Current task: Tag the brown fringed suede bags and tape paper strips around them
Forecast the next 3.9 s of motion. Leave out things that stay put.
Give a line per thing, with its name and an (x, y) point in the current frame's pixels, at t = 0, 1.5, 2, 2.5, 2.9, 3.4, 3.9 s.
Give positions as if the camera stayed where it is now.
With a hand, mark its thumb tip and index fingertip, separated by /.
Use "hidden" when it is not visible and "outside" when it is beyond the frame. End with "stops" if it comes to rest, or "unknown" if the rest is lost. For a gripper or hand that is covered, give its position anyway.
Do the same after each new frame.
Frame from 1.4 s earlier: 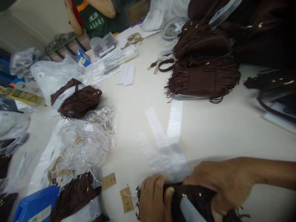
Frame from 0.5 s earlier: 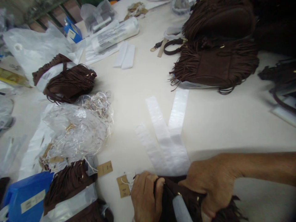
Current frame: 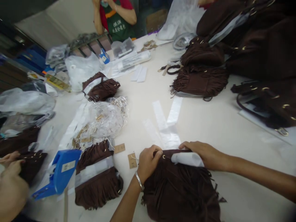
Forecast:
brown fringed suede bag: (181, 188) (175, 181) (176, 181) (176, 179) (175, 174) (170, 173) (166, 171)
left hand: (160, 151)/(162, 152) (163, 157)/(163, 158) (159, 164)/(167, 167) (154, 160)/(160, 164) (151, 166)/(159, 165) (151, 170)/(155, 166) (155, 175)/(156, 171)
right hand: (188, 157)/(181, 151) (190, 173)/(176, 170) (187, 163)/(175, 154) unknown

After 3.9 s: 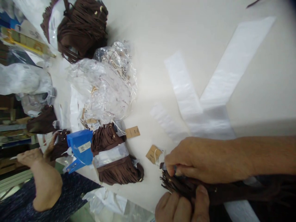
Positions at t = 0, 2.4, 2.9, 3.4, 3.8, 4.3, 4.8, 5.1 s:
brown fringed suede bag: (227, 199) (226, 200) (232, 200) (229, 200) (227, 199) (215, 190) (229, 192) (236, 194)
left hand: (194, 187)/(201, 190) (163, 180)/(165, 187) (167, 182)/(181, 173) (172, 185)/(171, 176) (171, 196)/(178, 193) (160, 191)/(158, 175) (166, 183)/(166, 179) (168, 184)/(167, 170)

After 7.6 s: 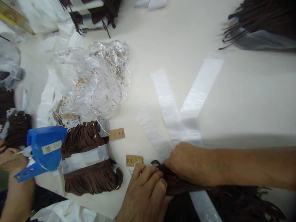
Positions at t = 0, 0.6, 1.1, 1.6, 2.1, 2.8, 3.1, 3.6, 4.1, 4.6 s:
brown fringed suede bag: (206, 200) (201, 195) (200, 195) (199, 195) (197, 193) (199, 186) (200, 185) (201, 189) (212, 199) outside
left hand: (167, 190)/(169, 186) (162, 190)/(164, 189) (175, 193)/(176, 182) (173, 189)/(172, 182) (169, 187)/(169, 184) (176, 189)/(174, 181) (179, 187)/(174, 181) (175, 178)/(172, 175) (172, 180)/(171, 173) (178, 204)/(175, 184)
right hand: (176, 174)/(178, 173) (184, 177)/(180, 181) (202, 164)/(206, 168) (205, 174)/(204, 178) (218, 175)/(212, 175) (252, 178)/(225, 170) unknown

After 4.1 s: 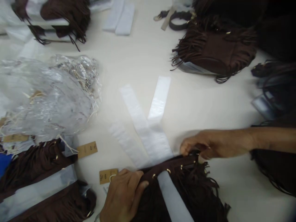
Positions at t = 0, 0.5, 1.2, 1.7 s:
brown fringed suede bag: (175, 190) outside outside outside
left hand: (145, 183)/(145, 177) (148, 205)/(145, 186) outside outside
right hand: (204, 159)/(189, 157) (215, 184)/(194, 162) outside outside

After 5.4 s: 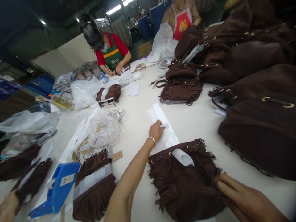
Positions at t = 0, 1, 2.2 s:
brown fringed suede bag: (186, 180) (183, 170) (182, 169)
long white paper strip: (163, 122) (179, 135) (171, 147)
long white paper strip: (156, 120) (171, 137) (165, 150)
left hand: (162, 127)/(162, 126) (175, 204)/(170, 179) outside
right hand: (223, 193)/(213, 189) (240, 190)/(215, 179) (218, 205)/(219, 195)

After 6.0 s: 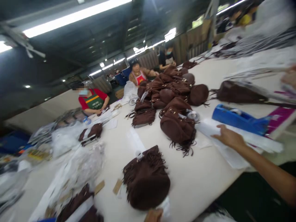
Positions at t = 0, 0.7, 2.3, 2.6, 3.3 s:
brown fringed suede bag: (147, 179) (147, 179) (142, 176) (144, 175) (145, 177)
folded white paper sheet: (210, 130) outside (143, 212) (148, 207) (153, 208)
right hand: (213, 136)/(218, 128) outside/(164, 218) (152, 179)/(140, 180) (153, 181)/(144, 185) (150, 182)/(145, 181)

